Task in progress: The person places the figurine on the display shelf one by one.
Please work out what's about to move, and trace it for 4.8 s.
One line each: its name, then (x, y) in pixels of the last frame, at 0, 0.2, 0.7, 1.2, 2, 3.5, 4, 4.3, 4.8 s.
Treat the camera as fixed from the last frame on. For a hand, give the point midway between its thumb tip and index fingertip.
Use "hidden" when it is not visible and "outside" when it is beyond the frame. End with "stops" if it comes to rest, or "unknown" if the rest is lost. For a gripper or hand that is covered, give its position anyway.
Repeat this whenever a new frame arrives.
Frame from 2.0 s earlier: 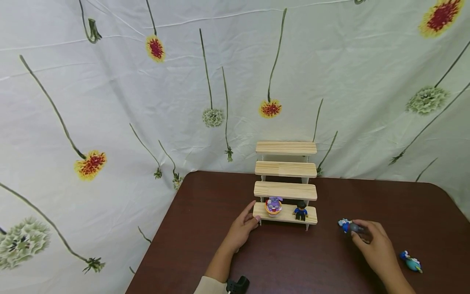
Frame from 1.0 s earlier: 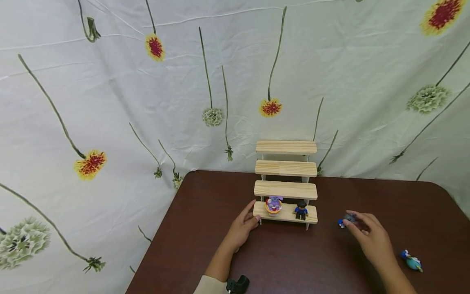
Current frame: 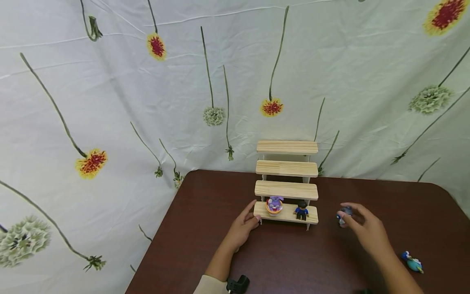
gray-purple hooded figurine: (347, 212) (345, 211) (340, 209) (336, 207) (326, 199) (299, 190) (290, 188) stops
right hand: (330, 208) (328, 207) (323, 205) (320, 203) (312, 197) (286, 188) (280, 187) stops

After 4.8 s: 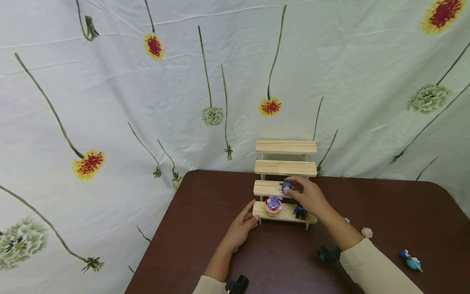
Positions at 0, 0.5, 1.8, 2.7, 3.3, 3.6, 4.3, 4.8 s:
right hand: (276, 184) (276, 185) (301, 185) (330, 193) (346, 206) (354, 213) (355, 223) (353, 225)

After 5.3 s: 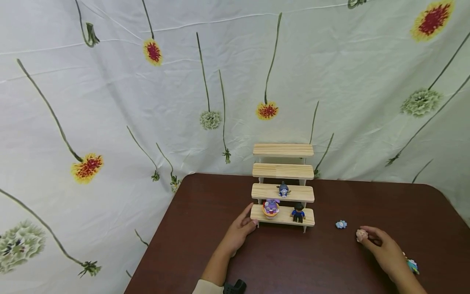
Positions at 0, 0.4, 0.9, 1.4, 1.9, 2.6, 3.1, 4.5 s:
pale pink figurine: (361, 235) (362, 236) (361, 233) (357, 227) (356, 222) (348, 216) (344, 211) (328, 203)
right hand: (348, 229) (348, 229) (348, 227) (345, 221) (344, 217) (336, 210) (332, 205) (317, 200)

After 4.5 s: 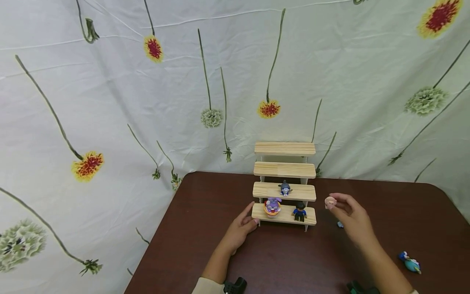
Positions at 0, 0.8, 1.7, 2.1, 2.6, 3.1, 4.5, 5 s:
pale pink figurine: (330, 203) (321, 198) (312, 193) (309, 192) stops
right hand: (319, 200) (309, 196) (299, 190) (298, 189) (297, 188) (297, 188) (314, 190) (325, 195)

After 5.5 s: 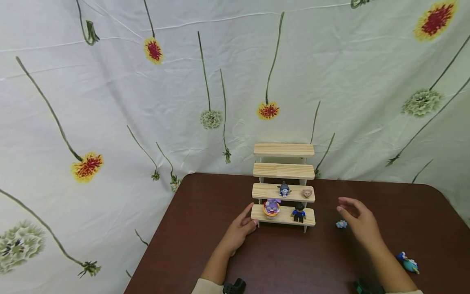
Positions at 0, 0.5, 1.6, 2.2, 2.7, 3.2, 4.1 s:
right hand: (328, 201) (330, 207) (329, 218) stops

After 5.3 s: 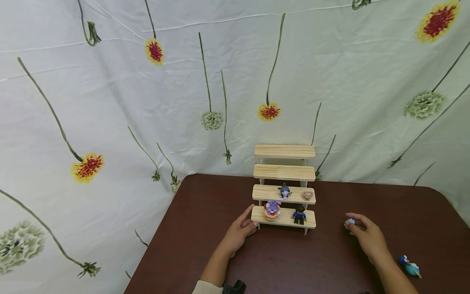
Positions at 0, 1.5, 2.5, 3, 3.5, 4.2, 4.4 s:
small light blue figurine: (350, 222) (340, 201) (327, 184) (321, 179) (316, 175) (310, 172) (308, 172)
right hand: (335, 217) (326, 197) (313, 181) (309, 177) (304, 173) (299, 171) (298, 170)

